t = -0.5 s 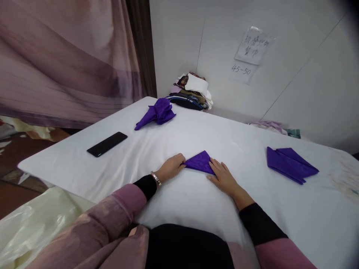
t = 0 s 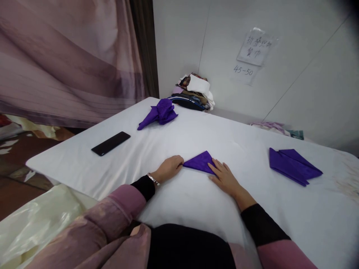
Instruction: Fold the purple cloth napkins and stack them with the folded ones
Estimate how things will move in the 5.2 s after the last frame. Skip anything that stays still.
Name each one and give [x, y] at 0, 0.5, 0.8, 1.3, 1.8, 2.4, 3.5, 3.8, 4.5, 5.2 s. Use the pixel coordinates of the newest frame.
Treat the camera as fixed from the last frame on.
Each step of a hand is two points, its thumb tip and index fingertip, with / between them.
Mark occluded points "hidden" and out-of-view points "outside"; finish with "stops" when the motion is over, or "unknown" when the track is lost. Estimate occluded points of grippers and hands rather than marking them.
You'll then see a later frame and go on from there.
left hand: [180, 165]/[183, 167] [180, 164]/[180, 169] [176, 166]/[181, 168] [218, 180]/[217, 162] [192, 172]/[191, 157] [211, 171]/[209, 155] [212, 169]/[209, 155] [212, 168]/[210, 155] [205, 169]/[212, 159] [206, 157]/[203, 148]

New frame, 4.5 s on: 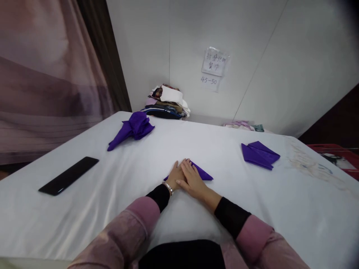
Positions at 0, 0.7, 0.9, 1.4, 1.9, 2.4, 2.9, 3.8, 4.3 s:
purple cloth napkin: [194, 171] [190, 171] [190, 171] [194, 165] [191, 184] [191, 186] [191, 187] [188, 190] [189, 191]
left hand: [190, 177]/[196, 167] [189, 165]/[186, 157] [189, 168]/[187, 164] [194, 163]/[193, 161] [187, 195]/[193, 195] [201, 199]/[202, 181] [200, 200]/[205, 180] [167, 185]/[169, 181] [166, 186]/[166, 189]
right hand: [177, 182]/[180, 163] [199, 187]/[200, 172] [200, 185]/[199, 172] [205, 168]/[201, 164] [208, 176]/[203, 175] [211, 177]/[205, 171] [192, 187]/[194, 172] [196, 192]/[195, 175] [195, 193]/[195, 176]

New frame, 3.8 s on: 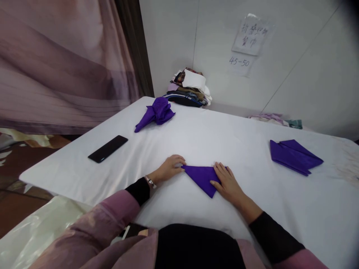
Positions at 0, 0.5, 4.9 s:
left hand: [185, 169]/[187, 167] [184, 170]/[184, 173] [196, 184]/[199, 166]

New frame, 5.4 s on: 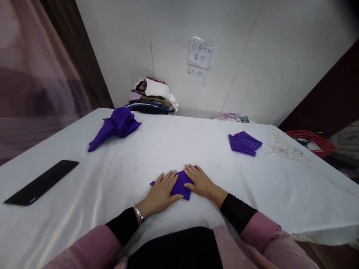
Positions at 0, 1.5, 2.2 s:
purple cloth napkin: [181, 185] [182, 180] [185, 173]
left hand: [183, 195]/[179, 175] [182, 187]/[181, 172] [179, 168]/[178, 168]
right hand: [184, 186]/[183, 170] [190, 176]/[187, 185] [191, 176]/[189, 171]

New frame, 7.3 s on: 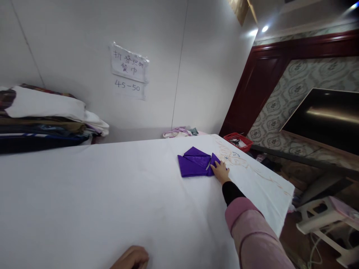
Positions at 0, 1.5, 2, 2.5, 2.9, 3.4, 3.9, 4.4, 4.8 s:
purple cloth napkin: [215, 162] hidden hidden hidden [215, 173] stops

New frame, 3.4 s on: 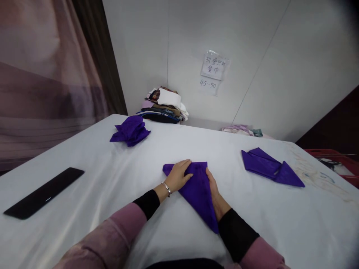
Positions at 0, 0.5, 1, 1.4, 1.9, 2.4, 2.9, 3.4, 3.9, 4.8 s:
purple cloth napkin: [198, 188] [197, 190] [189, 173] [184, 177] [184, 179] [188, 186] [193, 182] [208, 176] [235, 171] [158, 197]
left hand: [191, 174]/[192, 162] [190, 174]/[193, 170] [165, 177]/[169, 179] [166, 185]/[166, 179] [163, 190]/[165, 191] [166, 210]/[163, 209] [222, 217]/[222, 214] [190, 191]/[194, 182] [194, 177]/[192, 182] [170, 202]/[186, 204]
right hand: [203, 169]/[192, 171] [201, 170]/[191, 170] [210, 153]/[210, 149] [188, 182]/[187, 172] [193, 177]/[189, 176] [226, 175]/[226, 169] [219, 190]/[214, 179] [234, 164]/[230, 156] unknown

